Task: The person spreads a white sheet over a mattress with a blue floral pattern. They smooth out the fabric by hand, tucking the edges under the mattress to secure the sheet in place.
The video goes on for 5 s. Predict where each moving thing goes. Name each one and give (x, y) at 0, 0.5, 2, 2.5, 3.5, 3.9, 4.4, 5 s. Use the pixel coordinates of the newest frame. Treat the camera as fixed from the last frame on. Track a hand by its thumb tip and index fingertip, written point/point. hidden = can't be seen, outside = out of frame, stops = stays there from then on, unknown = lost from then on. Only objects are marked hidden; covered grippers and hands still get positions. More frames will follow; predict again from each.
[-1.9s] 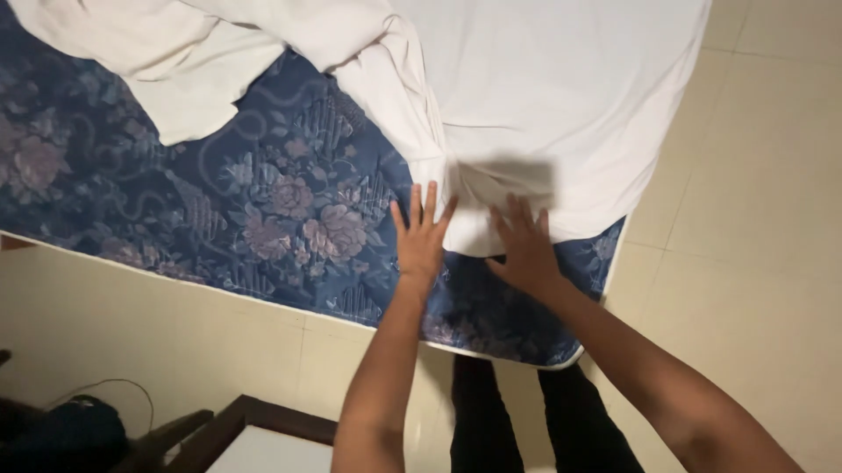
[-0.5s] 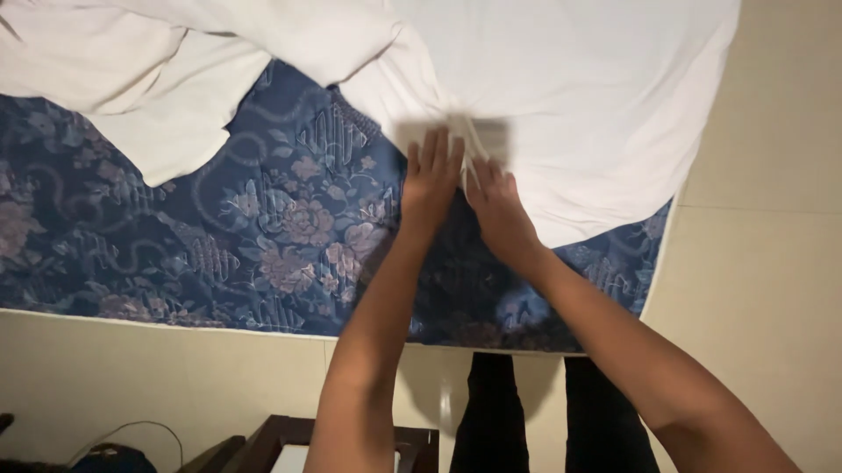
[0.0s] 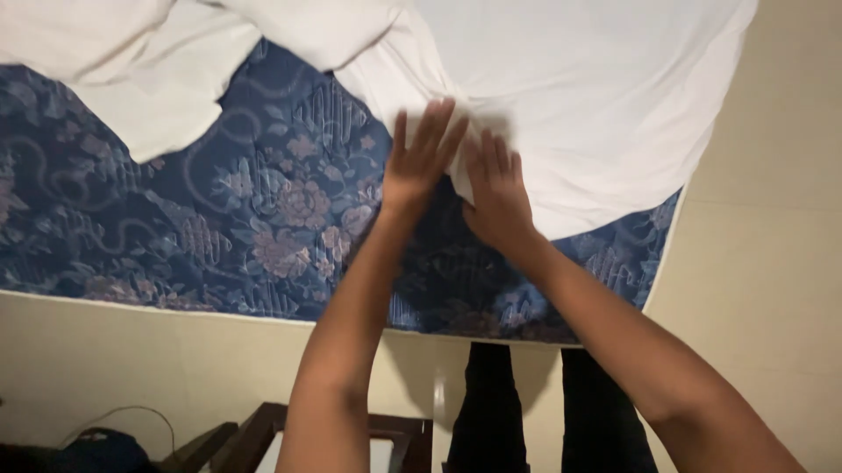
white sheet: (520, 79) (523, 82) (479, 77) (430, 70) outside outside outside outside
left hand: (442, 147)/(460, 113) (450, 150)/(458, 121) (407, 210)/(421, 178) (390, 284)/(390, 238) (276, 186)/(268, 145) (279, 93)/(284, 52) outside outside
right hand: (470, 202)/(468, 144) (475, 196)/(464, 151) (481, 252)/(454, 215) (502, 308)/(499, 253) (353, 207)/(346, 148) (364, 158)/(348, 99) outside (357, 1)/outside

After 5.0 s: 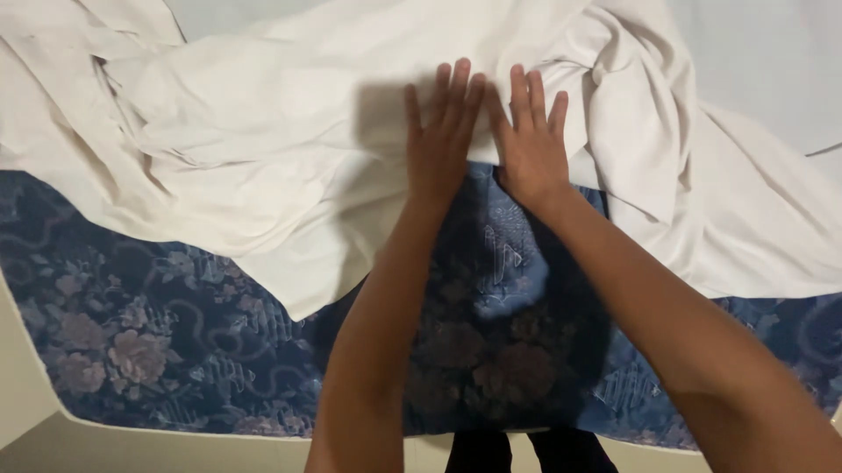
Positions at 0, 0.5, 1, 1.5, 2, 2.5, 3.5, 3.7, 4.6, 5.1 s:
white sheet: (421, 92) (415, 112) (433, 118) (441, 144) (416, 156) (400, 150) (430, 153) (433, 170) (421, 197) (421, 217)
left hand: (459, 119)/(477, 72) (466, 125)/(473, 84) (465, 183)/(472, 146) (470, 233)/(481, 205) (493, 170)/(475, 127) (479, 153)/(464, 100) (466, 208)/(466, 173) (463, 232)/(462, 200) (465, 238)/(463, 208) (456, 304)/(451, 278)
right hand: (510, 152)/(489, 85) (510, 138)/(488, 91) (510, 191)/(491, 147) (529, 258)/(514, 203) (484, 192)/(480, 132) (476, 159)/(470, 98) (487, 206)/(479, 171) (479, 232)/(473, 199) (490, 244)/(476, 211) (478, 313)/(466, 282)

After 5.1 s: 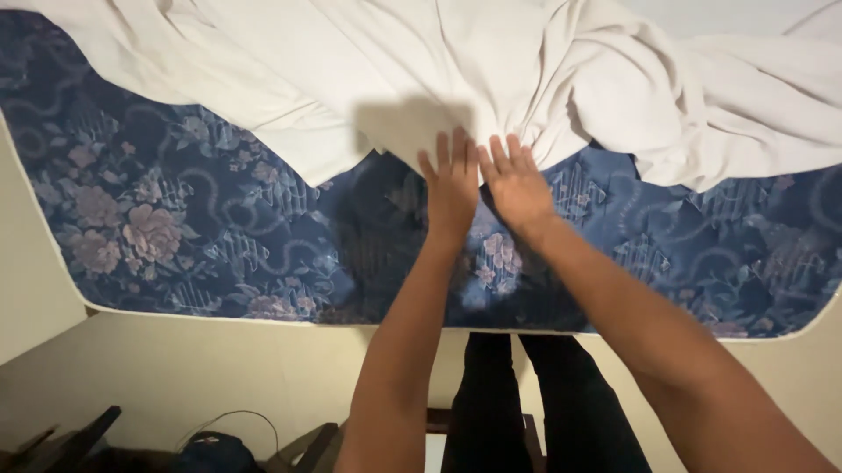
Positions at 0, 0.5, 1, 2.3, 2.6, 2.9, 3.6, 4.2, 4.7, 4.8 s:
white sheet: (441, 72) (456, 78) (520, 48) (574, 89) (588, 83) (548, 98) (544, 91) (461, 55) (398, 51) (395, 59)
left hand: (472, 168)/(468, 141) (477, 208)/(480, 174) (555, 171)/(544, 108) (591, 247)/(583, 191) (622, 189)/(622, 118) (576, 160)/(593, 126) (576, 261)/(590, 221) (409, 211)/(423, 177) (365, 146)/(379, 109) (374, 134)/(395, 94)
right hand: (492, 178)/(482, 146) (533, 210)/(531, 156) (606, 154)/(647, 66) (613, 248)/(606, 196) (613, 198)/(642, 123) (612, 176)/(610, 137) (613, 252)/(600, 207) (477, 253)/(501, 190) (427, 190)/(426, 131) (432, 172)/(432, 122)

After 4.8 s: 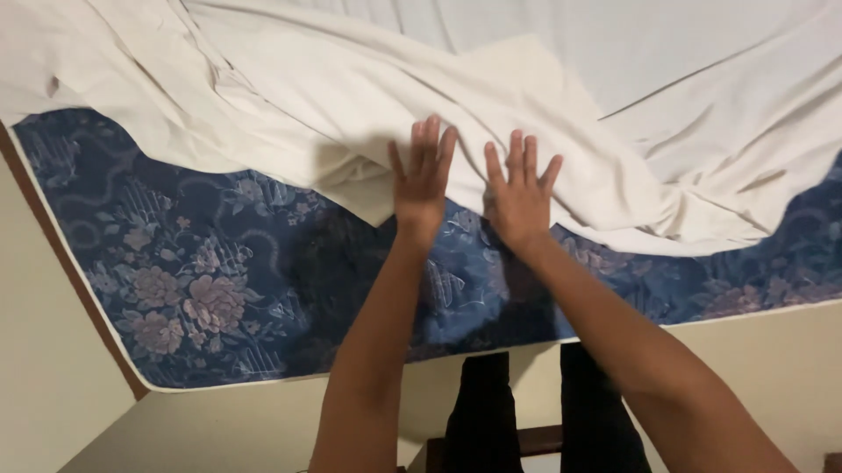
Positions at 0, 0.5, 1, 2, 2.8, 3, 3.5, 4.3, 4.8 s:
white sheet: (441, 92) (459, 75) (474, 27) (476, 26) (450, 65) (458, 86) (465, 114) (467, 154) (480, 172)
left hand: (429, 169)/(448, 125) (442, 150)/(467, 119) (488, 97)/(506, 50) (492, 64)/(492, 24) (485, 181)/(482, 143) (484, 192)/(484, 155) (485, 223)/(483, 189) (486, 279)/(485, 247) (490, 309)/(489, 279)
right hand: (491, 195)/(488, 146) (534, 174)/(508, 124) (544, 106)/(547, 32) (497, 98)/(503, 21) (503, 183)/(484, 131) (502, 187)/(484, 150) (501, 220)/(487, 186) (498, 272)/(490, 242) (506, 305)/(493, 276)

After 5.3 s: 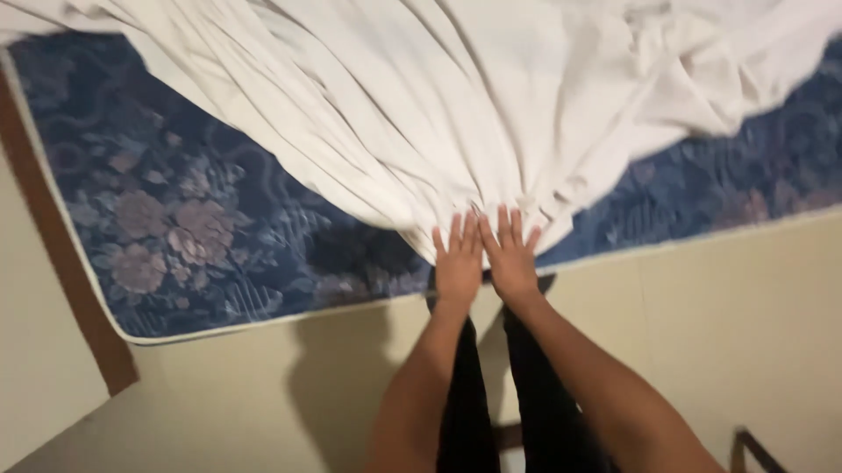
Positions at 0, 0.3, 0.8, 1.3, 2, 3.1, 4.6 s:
white sheet: (460, 92) (454, 98) (454, 135) (444, 118) (388, 77) (426, 35) (412, 90)
left hand: (476, 243)/(476, 213) (466, 255)/(469, 223) (469, 288)/(470, 258) (464, 272)/(470, 249) (413, 220)/(414, 159) (454, 126)/(454, 84) (442, 234)/(446, 202)
right hand: (492, 243)/(482, 211) (485, 256)/(474, 222) (489, 289)/(476, 256) (489, 266)/(476, 240) (488, 208)/(510, 142) (478, 115)/(466, 80) (457, 238)/(456, 182)

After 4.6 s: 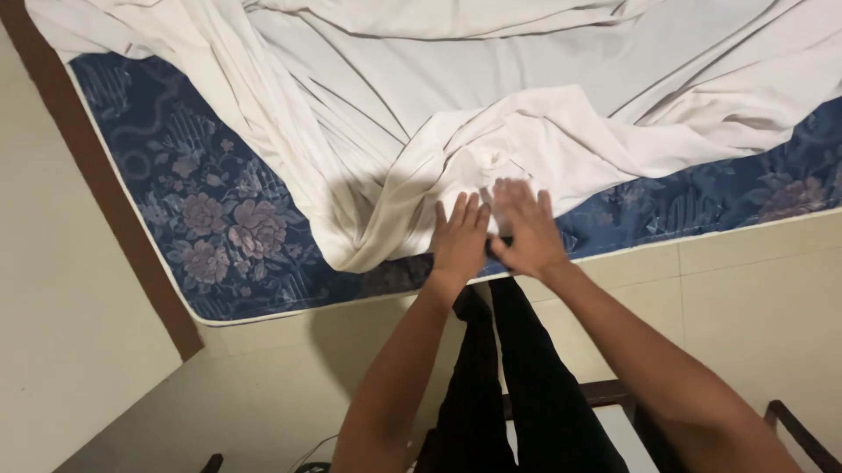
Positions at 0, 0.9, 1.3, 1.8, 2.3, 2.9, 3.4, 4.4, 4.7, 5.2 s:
white sheet: (454, 105) (495, 76) (491, 67) (481, 107) (494, 153) (531, 186) (536, 182) (499, 176) (507, 184) (522, 197)
left hand: (480, 236)/(484, 205) (520, 153)/(516, 107) (517, 149)/(519, 105) (511, 201)/(518, 172) (538, 276)/(543, 252) (569, 316)/(570, 289) (536, 259)/(544, 216) (525, 220)/(532, 191) (530, 265)/(536, 236) (529, 308)/(534, 285)
right hand: (495, 242)/(495, 188) (524, 157)/(524, 104) (519, 166)/(529, 118) (533, 221)/(528, 183) (570, 277)/(560, 242) (602, 311)/(588, 278) (570, 266)/(570, 217) (545, 227)/(539, 192) (553, 259)/(540, 229) (551, 316)/(535, 282)

